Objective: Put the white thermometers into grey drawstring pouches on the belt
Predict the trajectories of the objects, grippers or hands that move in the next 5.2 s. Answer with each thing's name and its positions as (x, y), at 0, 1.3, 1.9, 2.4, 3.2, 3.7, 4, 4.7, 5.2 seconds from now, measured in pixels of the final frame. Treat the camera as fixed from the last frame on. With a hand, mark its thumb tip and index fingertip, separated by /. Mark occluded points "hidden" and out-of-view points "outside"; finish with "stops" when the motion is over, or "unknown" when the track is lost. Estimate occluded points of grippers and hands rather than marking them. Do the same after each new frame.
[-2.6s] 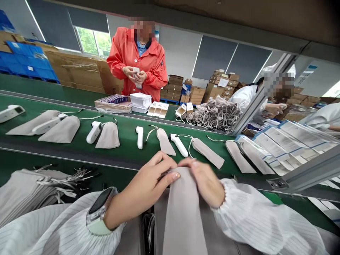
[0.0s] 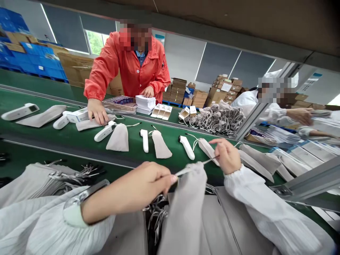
white thermometer: (187, 147) (212, 143) (269, 181) (216, 147) hidden hidden hidden hidden hidden
white thermometer: (144, 140) (144, 140) (144, 140) (144, 140) (144, 140) (144, 140) (144, 140) (144, 140) (239, 154)
grey drawstring pouch: hidden (181, 226) (200, 203) (196, 215) (206, 243) outside outside (286, 166) (278, 170)
left hand: (178, 174)/(168, 190) (178, 197)/(177, 185) (181, 174)/(178, 169) (186, 191)/(193, 205) (215, 171)/(206, 176) (222, 198)/(204, 194) (209, 200)/(190, 223) (201, 226)/(203, 195) (162, 196)/(177, 187)
right hand: (213, 149)/(203, 149) (208, 135)/(224, 123) (247, 165)/(241, 143) (225, 141)/(233, 120) (212, 166)/(193, 176) (215, 196)/(206, 211) (244, 190)/(229, 176) (255, 151)/(264, 148) (226, 156)/(227, 149)

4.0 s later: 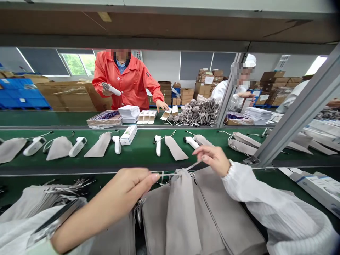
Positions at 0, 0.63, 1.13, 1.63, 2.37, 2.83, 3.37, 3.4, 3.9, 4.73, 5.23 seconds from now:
white thermometer: (192, 142) (192, 142) (195, 139) (178, 141) hidden hidden hidden hidden hidden hidden hidden
white thermometer: (158, 145) (158, 145) (158, 145) (158, 145) (158, 145) (158, 145) (203, 140) (205, 140) (177, 136) hidden hidden
grey drawstring pouch: (182, 212) (229, 140) (225, 144) (225, 144) hidden hidden hidden hidden hidden hidden hidden
grey drawstring pouch: hidden (164, 218) (164, 218) (163, 220) (158, 205) (174, 159) (185, 148) (185, 148) (185, 148) (185, 148) hidden
grey drawstring pouch: hidden hidden hidden hidden hidden (155, 207) (155, 207) (155, 207) (156, 207) (167, 195) (214, 143)
left hand: (162, 175)/(149, 194) (178, 203)/(179, 179) (144, 187)/(158, 178) (153, 185)/(154, 191) (148, 168)/(142, 176) (150, 169)/(153, 168) (145, 182)/(147, 188) (146, 184)/(147, 189) (159, 182)/(156, 185) (143, 167)/(144, 182) (150, 182)/(147, 187)
right hand: (195, 165)/(191, 158) (225, 133)/(233, 129) (206, 143)/(207, 137) (182, 136)/(194, 118) (170, 144)/(172, 153) (163, 156)/(164, 148) unknown

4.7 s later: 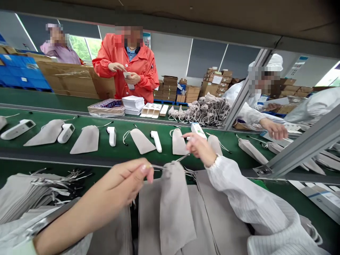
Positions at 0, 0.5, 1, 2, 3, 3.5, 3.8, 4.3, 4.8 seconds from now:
white thermometer: (142, 139) (142, 139) (203, 136) (204, 135) hidden hidden hidden hidden hidden
white thermometer: (156, 140) (156, 140) (156, 140) (156, 140) (156, 140) (209, 142) (218, 132) (207, 136) (166, 173)
grey drawstring pouch: (175, 205) (223, 146) (236, 146) (236, 146) (236, 146) hidden hidden hidden hidden
grey drawstring pouch: hidden (157, 220) (157, 220) (166, 217) (171, 212) hidden hidden hidden hidden
left hand: (150, 169)/(149, 187) (152, 183)/(149, 189) (134, 198)/(150, 194) (165, 192)/(161, 197) (158, 183)/(159, 193) (152, 192)/(154, 195) (147, 190)/(151, 194) (161, 185)/(154, 192) (160, 178)/(159, 183)
right hand: (181, 148)/(179, 139) (221, 135)/(230, 128) (203, 136)/(207, 129) (213, 124)/(216, 120) (167, 205)/(157, 168) (214, 145)/(217, 136) (215, 132)/(222, 124) (203, 136)/(210, 132) (170, 162)/(158, 174)

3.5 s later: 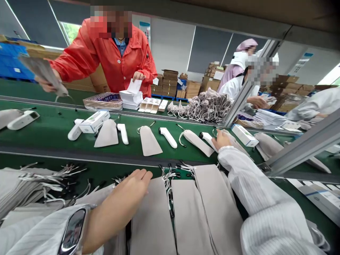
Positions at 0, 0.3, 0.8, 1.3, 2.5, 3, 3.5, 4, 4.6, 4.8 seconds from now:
white thermometer: (208, 140) (218, 129) (207, 133) (161, 171) hidden hidden hidden hidden hidden hidden
white thermometer: (168, 137) (168, 137) (168, 137) (168, 137) (168, 137) (168, 137) (180, 137) (192, 137) (182, 150) (176, 165)
grey drawstring pouch: (152, 218) (152, 218) (155, 215) (145, 218) (177, 198) (232, 139) hidden hidden hidden hidden
left hand: (147, 189)/(149, 192) (142, 187)/(146, 191) (157, 183)/(149, 190) (155, 176)/(155, 181) (142, 191)/(130, 217) (146, 194)/(151, 197) (144, 188)/(149, 196) (159, 181)/(157, 190) (160, 177)/(161, 185) (159, 172)/(159, 183)
right hand: (213, 143)/(217, 134) (215, 129)/(222, 121) (203, 133)/(210, 129) (167, 160)/(153, 171) (184, 175)/(174, 153) (225, 134)/(230, 127) unknown

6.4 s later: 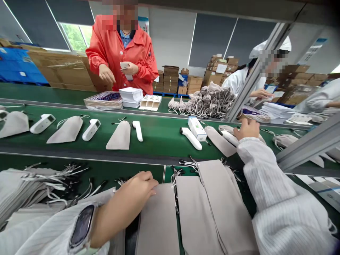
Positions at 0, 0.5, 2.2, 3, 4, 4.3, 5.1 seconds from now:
white thermometer: (229, 136) (232, 118) hidden hidden hidden hidden hidden
white thermometer: (191, 138) (191, 138) (221, 135) (204, 127) hidden hidden hidden
white thermometer: (138, 130) (138, 130) (138, 130) (138, 130) (138, 130) (138, 130) (224, 136)
grey drawstring pouch: (158, 221) (159, 233) hidden hidden hidden hidden hidden
grey drawstring pouch: hidden hidden (106, 237) (115, 229) (197, 197) (234, 123) (244, 133)
left hand: (154, 189)/(157, 196) (152, 202)/(150, 211) (102, 209)/(110, 182) (120, 189)/(122, 191) (165, 152)/(152, 168) (174, 165)/(176, 151) (160, 173)/(160, 180)
right hand: (235, 131)/(239, 125) (228, 115)/(234, 107) (223, 140)/(225, 135) (209, 118)/(217, 107) (181, 158)/(174, 130) (220, 124)/(230, 112) (223, 123)/(225, 121)

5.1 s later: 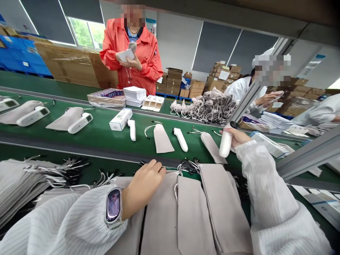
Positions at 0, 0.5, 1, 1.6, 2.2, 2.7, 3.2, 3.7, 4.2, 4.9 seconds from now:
white thermometer: (226, 142) (204, 136) (186, 146) hidden hidden hidden hidden hidden hidden hidden
white thermometer: (181, 139) (181, 139) (181, 139) (181, 139) (210, 137) (203, 128) (171, 159) hidden hidden hidden
white thermometer: (132, 130) (132, 130) (132, 130) (132, 130) (132, 130) (132, 130) (132, 130) (132, 130) (132, 130) (217, 124)
grey drawstring pouch: (247, 140) (256, 149) (256, 149) (256, 149) (256, 149) hidden hidden hidden hidden hidden
grey drawstring pouch: (160, 215) (162, 211) (165, 205) (165, 193) (221, 135) hidden hidden hidden hidden hidden
grey drawstring pouch: hidden hidden hidden hidden (159, 215) (169, 209) (153, 208) (184, 193) (224, 143) hidden
left hand: (161, 174)/(160, 180) (164, 170)/(159, 177) (171, 164)/(172, 170) (161, 154)/(164, 172) (161, 181)/(159, 180) (177, 173)/(173, 175) (168, 161)/(167, 165) (163, 157)/(160, 171) (164, 180)/(167, 178) (161, 177)/(163, 178)
right hand: (224, 129)/(226, 127) (200, 137)/(205, 134) (191, 140)/(187, 136) (170, 181)/(166, 156) (212, 139)/(215, 134) (210, 122)/(214, 113) (173, 157)/(163, 170) (188, 156)/(177, 144) (222, 138)/(230, 132) (213, 126)/(218, 116)

